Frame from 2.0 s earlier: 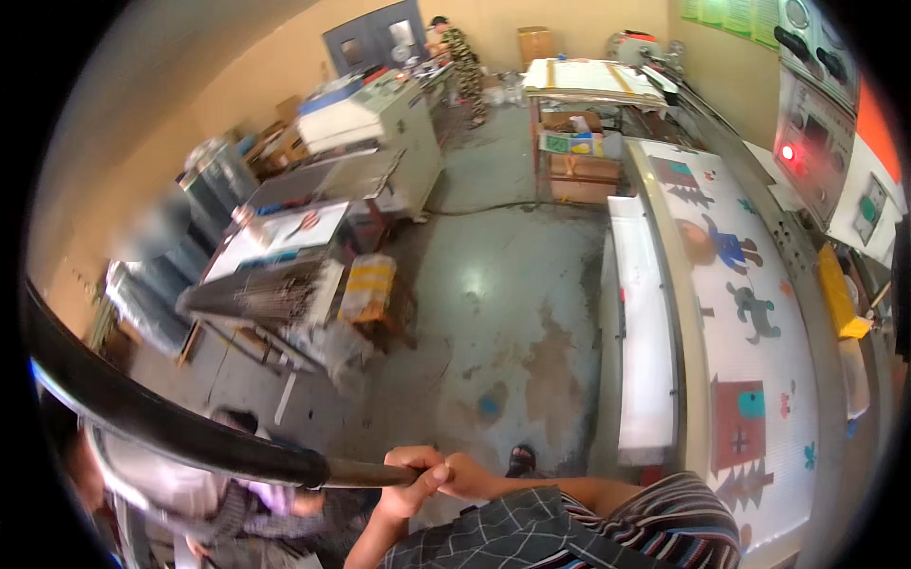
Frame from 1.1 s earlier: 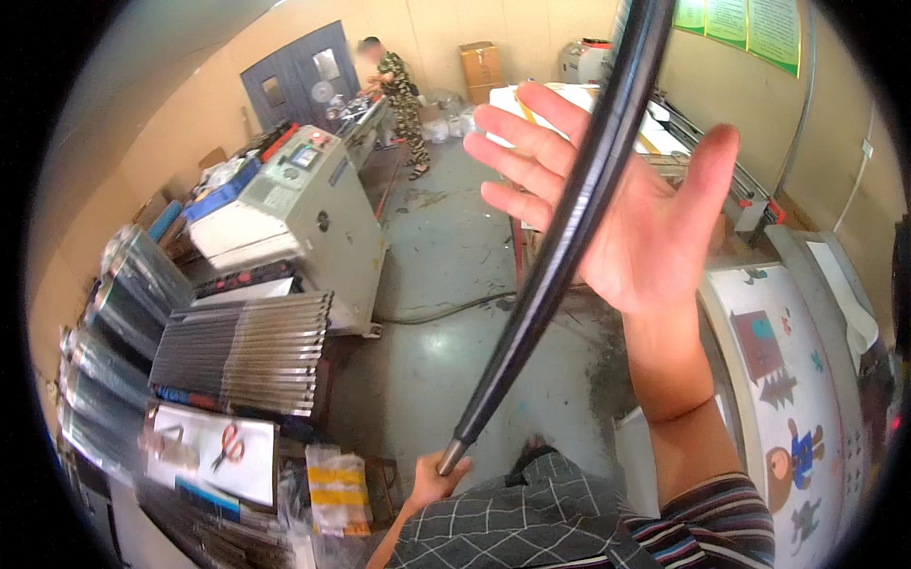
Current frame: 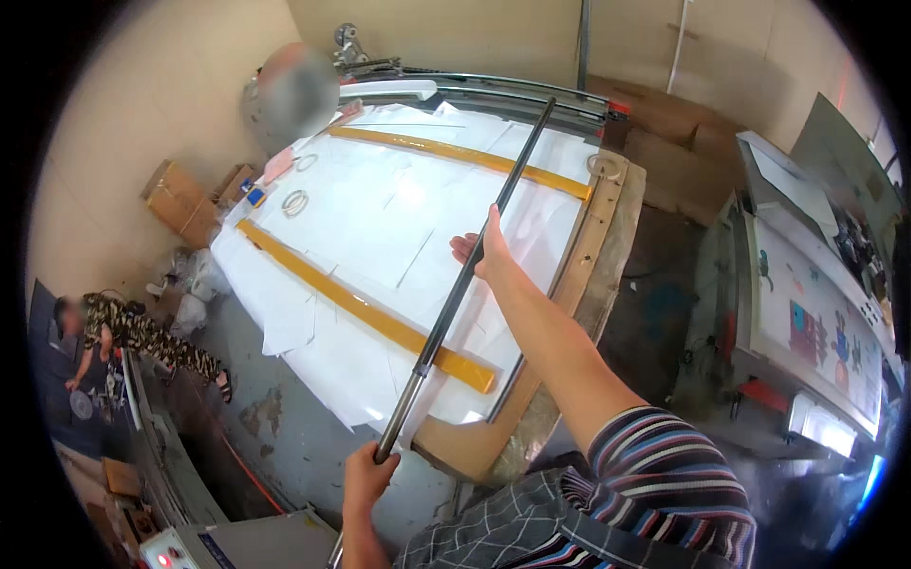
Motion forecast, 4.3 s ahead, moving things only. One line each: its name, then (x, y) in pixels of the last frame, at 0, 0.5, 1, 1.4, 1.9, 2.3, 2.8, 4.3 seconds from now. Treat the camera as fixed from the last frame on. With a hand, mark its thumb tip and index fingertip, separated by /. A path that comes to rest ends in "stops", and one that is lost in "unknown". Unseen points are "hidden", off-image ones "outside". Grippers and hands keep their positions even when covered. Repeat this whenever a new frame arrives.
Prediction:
long metal rod with black wrap: (458, 292) (408, 269) hidden hidden hidden hidden hidden hidden
left hand: (399, 458)/(386, 464) (365, 432)/(341, 401) (664, 487)/(675, 475) (738, 534)/(741, 529) outside (797, 514)/(793, 512) (856, 471)/(854, 469) unknown
right hand: (497, 205)/(467, 238) (503, 292)/(501, 286) outside outside outside unknown

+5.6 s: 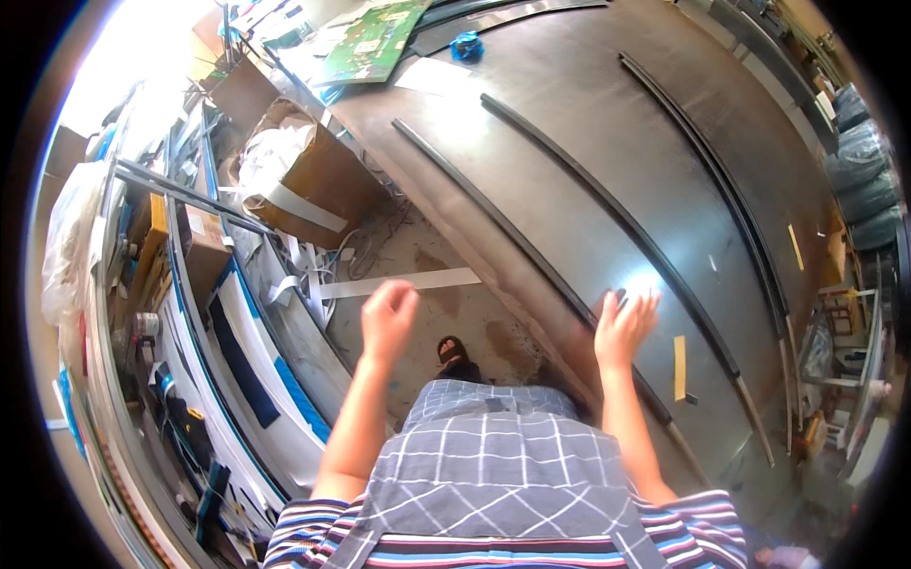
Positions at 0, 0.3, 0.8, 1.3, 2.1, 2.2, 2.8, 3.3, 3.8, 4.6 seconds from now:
black adhesive sheet with white backing: (438, 78) (438, 78) (438, 78) (431, 82) (422, 100) (422, 99) (421, 100) (419, 98) (412, 93) (417, 88)
small razor blade: (619, 296) (592, 267) hidden hidden hidden hidden hidden hidden hidden hidden
left hand: (416, 292)/(414, 288) (382, 123)/(381, 114) (425, 117)/(423, 89) (427, 88)/(436, 76) (415, 109)/(427, 98) (415, 109)/(427, 98) unknown
right hand: (611, 301)/(639, 288) (582, 277)/(616, 263) (584, 291)/(621, 279) (469, 166)/(480, 163) (459, 106)/(464, 104) (461, 104)/(465, 104) (450, 108)/(456, 101) (462, 104)/(465, 104) (440, 103)/(444, 104) (429, 101)/(429, 99)

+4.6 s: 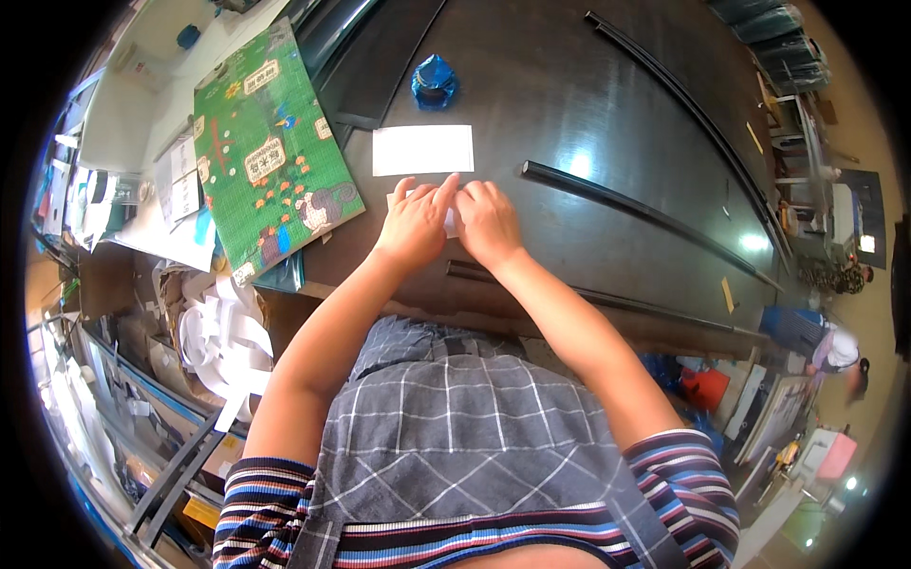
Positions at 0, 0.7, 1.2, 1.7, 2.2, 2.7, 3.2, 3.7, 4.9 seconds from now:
black adhesive sheet with white backing: (447, 208) (435, 209) (445, 214) (427, 198) (579, 287) (502, 315) (502, 303) stops
white backing paper: hidden (438, 234) (460, 228) (403, 193) (548, 294) (483, 341) (483, 329) stops
left hand: (435, 219)/(454, 179) (415, 238)/(436, 196) (429, 263)/(428, 220) (426, 253)/(426, 240) (470, 228)/(462, 196) (447, 281)/(453, 291) (453, 267)/(460, 280) (450, 265)/(459, 277) (450, 250)/(436, 246)
right hand: (463, 213)/(463, 211) (456, 230)/(455, 228) (491, 246)/(510, 204) (514, 300)/(504, 296) (589, 328)/(589, 325) (525, 328)/(528, 330) (529, 302)/(528, 308) (527, 300)/(527, 309) (524, 296)/(519, 304)

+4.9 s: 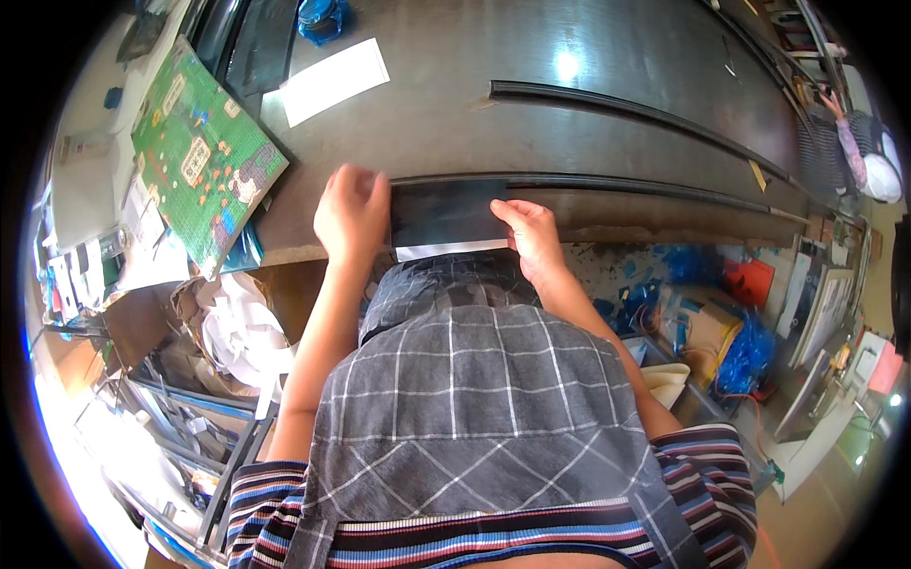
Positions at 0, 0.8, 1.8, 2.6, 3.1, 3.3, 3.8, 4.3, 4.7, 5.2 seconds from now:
white backing paper: (450, 249) (450, 251) (345, 260) hidden hidden hidden hidden hidden hidden hidden
small razor blade: (481, 104) (481, 104) hidden (507, 126) hidden hidden hidden hidden (549, 225) (564, 233)
right hand: (493, 202)/(491, 212) (495, 243)/(486, 243) (488, 132)/(484, 102) (517, 138)/(519, 130) (505, 204)/(506, 196) (510, 197)/(511, 189) (507, 207)/(507, 197) (504, 209)/(504, 199) (533, 208)/(533, 201) (545, 221)/(546, 211)

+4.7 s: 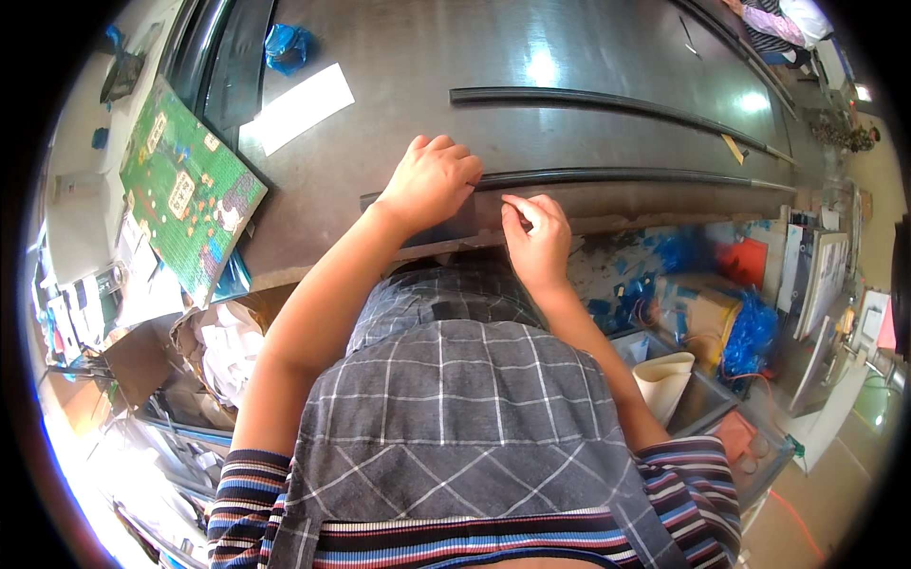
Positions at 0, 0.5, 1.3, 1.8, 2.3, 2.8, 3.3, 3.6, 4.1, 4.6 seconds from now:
long metal rod with black wrap: (572, 175) (572, 175) (572, 175) (557, 176) (551, 225) (551, 207) (531, 165) (545, 176) (582, 177) (607, 176)
black adhesive sheet with white backing: (441, 228) (441, 228) (441, 228) (441, 228) (411, 263) (396, 213) hidden hidden hidden hidden
small razor blade: (524, 223) (537, 230) (404, 149) hidden hidden hidden hidden hidden hidden hidden
blue transparent protective film: hidden (455, 225) (279, 281) (254, 297) (254, 297) (254, 297) (254, 297) (254, 297) hidden hidden
green cartoon-printed foam mat: (184, 189) (184, 189) (184, 189) (181, 189) (322, 127) (341, 132) stops
left hand: (466, 186)/(468, 179) (441, 210)/(441, 205) (254, 295)/(249, 288) (183, 278)/(183, 275) (289, 244)/(281, 221) (309, 254)/(280, 237) (384, 140)/(339, 105) (386, 164)/(347, 126) (363, 169)/(334, 135) (287, 192)/(274, 181)
right hand: (507, 209)/(507, 202) (520, 220)/(520, 210) (430, 148)/(427, 125) (557, 178)/(547, 170) (547, 233)/(541, 223) (504, 225)/(519, 176) (474, 118)/(516, 73) (480, 141)/(516, 94) (388, 178)/(405, 123) (602, 177)/(583, 185)

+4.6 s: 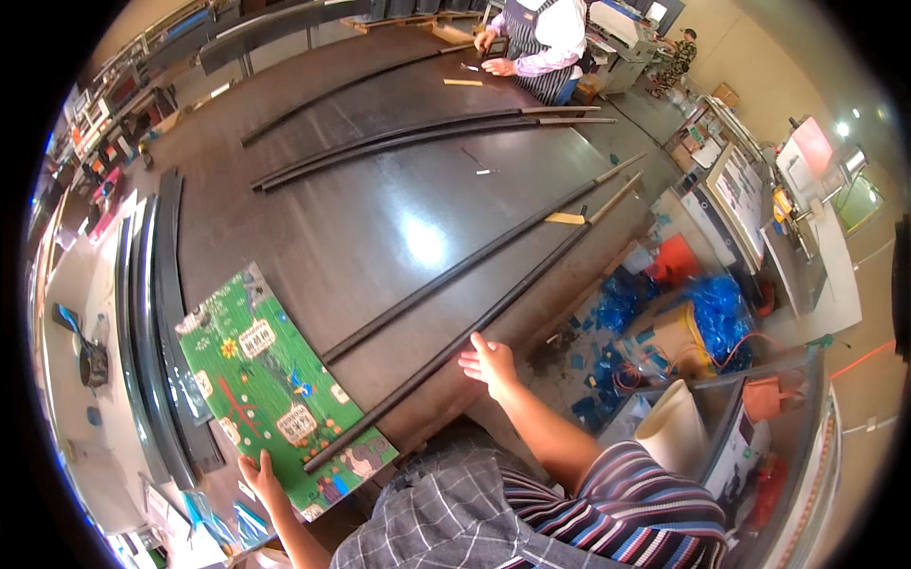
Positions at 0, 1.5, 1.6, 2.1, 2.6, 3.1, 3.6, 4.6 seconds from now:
long metal rod with black wrap: (484, 321) (519, 300) (518, 294) (457, 246) (458, 214) (424, 222) stops
long metal rod with black wrap: (484, 252) (484, 252) (484, 252) (484, 252) (484, 252) (497, 267) (478, 293) (418, 316)
green cartoon-printed foam mat: (278, 395) (203, 414) (203, 414) (203, 414) (203, 414) (203, 414) (203, 414) (215, 432)
left hand: (262, 451)/(249, 445) (346, 457)/(333, 448) (350, 457)/(335, 445) (319, 359)/(304, 349) (308, 305)/(297, 299) (355, 372)/(333, 341) (375, 415)/(332, 380) (245, 480)/(215, 496)
right hand: (472, 331)/(468, 344) (547, 251)/(529, 273) (546, 248)/(527, 270) (512, 188)/(496, 206) (492, 218)/(514, 195) (510, 235)/(529, 211) (533, 259)/(544, 231) (323, 391)/(331, 397)

